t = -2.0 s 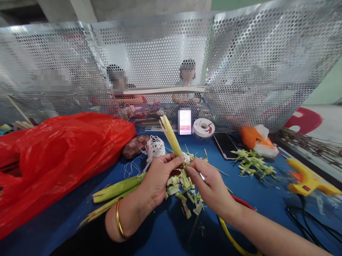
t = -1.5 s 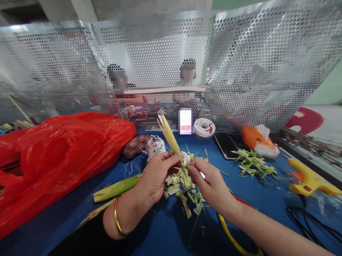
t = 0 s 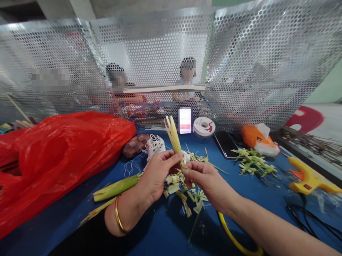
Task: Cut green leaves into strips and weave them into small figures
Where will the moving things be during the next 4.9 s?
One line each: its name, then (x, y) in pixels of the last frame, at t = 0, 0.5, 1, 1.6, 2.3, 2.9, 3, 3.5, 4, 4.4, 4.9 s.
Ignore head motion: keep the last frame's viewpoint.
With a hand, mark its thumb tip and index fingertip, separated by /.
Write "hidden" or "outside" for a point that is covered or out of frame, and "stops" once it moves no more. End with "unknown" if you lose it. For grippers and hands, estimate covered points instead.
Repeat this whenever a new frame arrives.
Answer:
pale yellow-green palm leaf split into strips: (176, 142) (180, 141) (179, 144) (182, 143) (187, 148) (197, 146) (200, 140) (183, 140) (182, 144) (183, 147) (181, 145)
left hand: (187, 154)/(184, 160) (187, 171)/(189, 159) (186, 171)/(188, 164) (188, 170)/(189, 161) (187, 173)/(191, 164) (188, 174)/(193, 163) (188, 173)/(193, 163) (190, 162)/(185, 166) (188, 163)/(183, 168) (188, 165)/(183, 174) (192, 163)/(186, 169)
right hand: (182, 170)/(186, 177) (184, 167)/(187, 174) (187, 167)/(187, 172) (189, 167)/(190, 172) (187, 172)/(188, 175) (189, 171)/(189, 173) (189, 171)/(190, 173) (187, 169)/(189, 173) (183, 168)/(185, 175) (189, 171)/(190, 177) (191, 165)/(191, 170)

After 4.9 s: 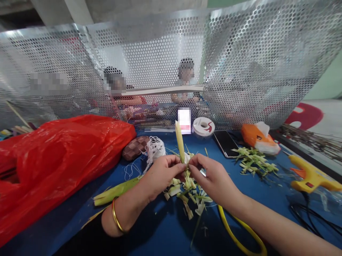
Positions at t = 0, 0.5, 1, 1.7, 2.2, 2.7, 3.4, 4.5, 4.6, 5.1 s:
pale yellow-green palm leaf split into strips: (181, 146) (177, 140) (179, 142) (178, 142) (192, 147) (199, 143) (204, 146) stops
left hand: (192, 165)/(187, 171) (188, 161)/(184, 167) (188, 160)/(185, 166) (185, 160)/(183, 167) (193, 173)/(190, 178) (201, 177)/(203, 178) (199, 169)/(199, 178) (202, 176)/(197, 180) stops
right hand: (191, 166)/(192, 172) (186, 166)/(184, 164) (184, 171)/(189, 180) (185, 169)/(189, 178) (190, 159)/(189, 160) (196, 154)/(196, 157) (199, 152)/(197, 151) (209, 145)/(204, 143) (209, 144)/(203, 142) (211, 143)/(205, 141)

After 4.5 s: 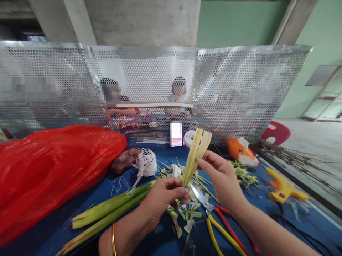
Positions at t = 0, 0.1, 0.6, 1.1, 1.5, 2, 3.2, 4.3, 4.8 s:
pale yellow-green palm leaf split into strips: (194, 158) (194, 158) (194, 158) (186, 163) (167, 155) (174, 151) (193, 161) (178, 166) (173, 173)
left hand: (191, 189)/(187, 194) (190, 189)/(186, 194) (190, 190)/(186, 193) (186, 178)/(186, 183) (166, 163)/(166, 159) (174, 171)/(174, 169) (182, 176)/(181, 177) (173, 170)/(175, 172) (170, 170)/(173, 172)
right hand: (197, 159)/(193, 157) (197, 159)/(192, 156) (199, 157)/(194, 156) (197, 159)/(196, 158) (192, 162)/(191, 169) (185, 171)/(188, 172) (192, 165)/(191, 163) (187, 175)/(188, 180) (175, 214)/(175, 213)

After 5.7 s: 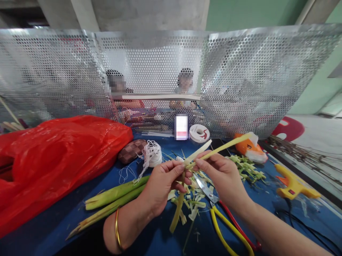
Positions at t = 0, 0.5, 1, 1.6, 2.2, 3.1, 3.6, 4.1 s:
pale yellow-green palm leaf split into strips: (191, 162) (191, 169) (188, 183) (181, 175) (185, 209) (190, 231) (197, 237) (185, 248)
left hand: (188, 164)/(188, 169) (190, 170)/(191, 169) (189, 168)/(190, 167) (205, 187)/(208, 198) (184, 210)/(184, 198) (193, 231)/(193, 225) (204, 249)/(204, 240) (192, 248)/(198, 227)
right hand: (196, 159)/(196, 163) (189, 164)/(192, 173) (195, 169)/(188, 158) (185, 169)/(180, 176) (201, 204)/(200, 207) (199, 219)/(193, 225) (202, 230)/(203, 237) outside/(184, 253)

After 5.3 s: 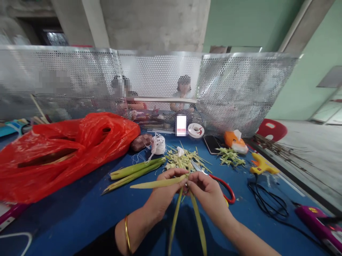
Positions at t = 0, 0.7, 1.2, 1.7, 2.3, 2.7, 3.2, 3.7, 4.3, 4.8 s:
pale yellow-green palm leaf split into strips: (182, 185) (179, 166) (181, 168) (179, 175) (176, 187) (184, 187) (176, 184) (175, 183) (176, 182) (177, 194)
left hand: (192, 179)/(190, 174) (187, 161)/(189, 165) (188, 163)/(191, 167) (186, 168)/(188, 168) (184, 175)/(186, 176) (192, 188)/(195, 188) (181, 175)/(185, 174) (180, 173)/(181, 172) (184, 176)/(186, 179) unknown
right hand: (186, 180)/(187, 185) (190, 169)/(183, 170) (191, 169)/(185, 171) (193, 172)/(191, 178) (187, 183)/(191, 192) (190, 177)/(193, 184) (189, 179)/(190, 181) (178, 221)/(174, 210) (185, 201)/(179, 193) (180, 197)/(176, 202)

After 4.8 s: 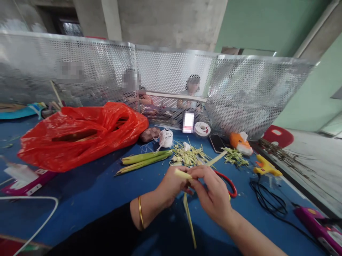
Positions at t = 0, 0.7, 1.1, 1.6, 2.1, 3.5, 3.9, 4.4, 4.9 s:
pale yellow-green palm leaf split into strips: (188, 176) (182, 173) (182, 173) (181, 168) (190, 171) (189, 165) (189, 165) (193, 169) (189, 167)
right hand: (191, 178)/(187, 182) (187, 185)/(182, 186) (186, 187)/(180, 185) (186, 185)/(180, 184) (190, 177)/(189, 177) (192, 167)/(192, 164) (198, 167)/(196, 167) (198, 163)/(198, 172) (195, 166)/(199, 169)

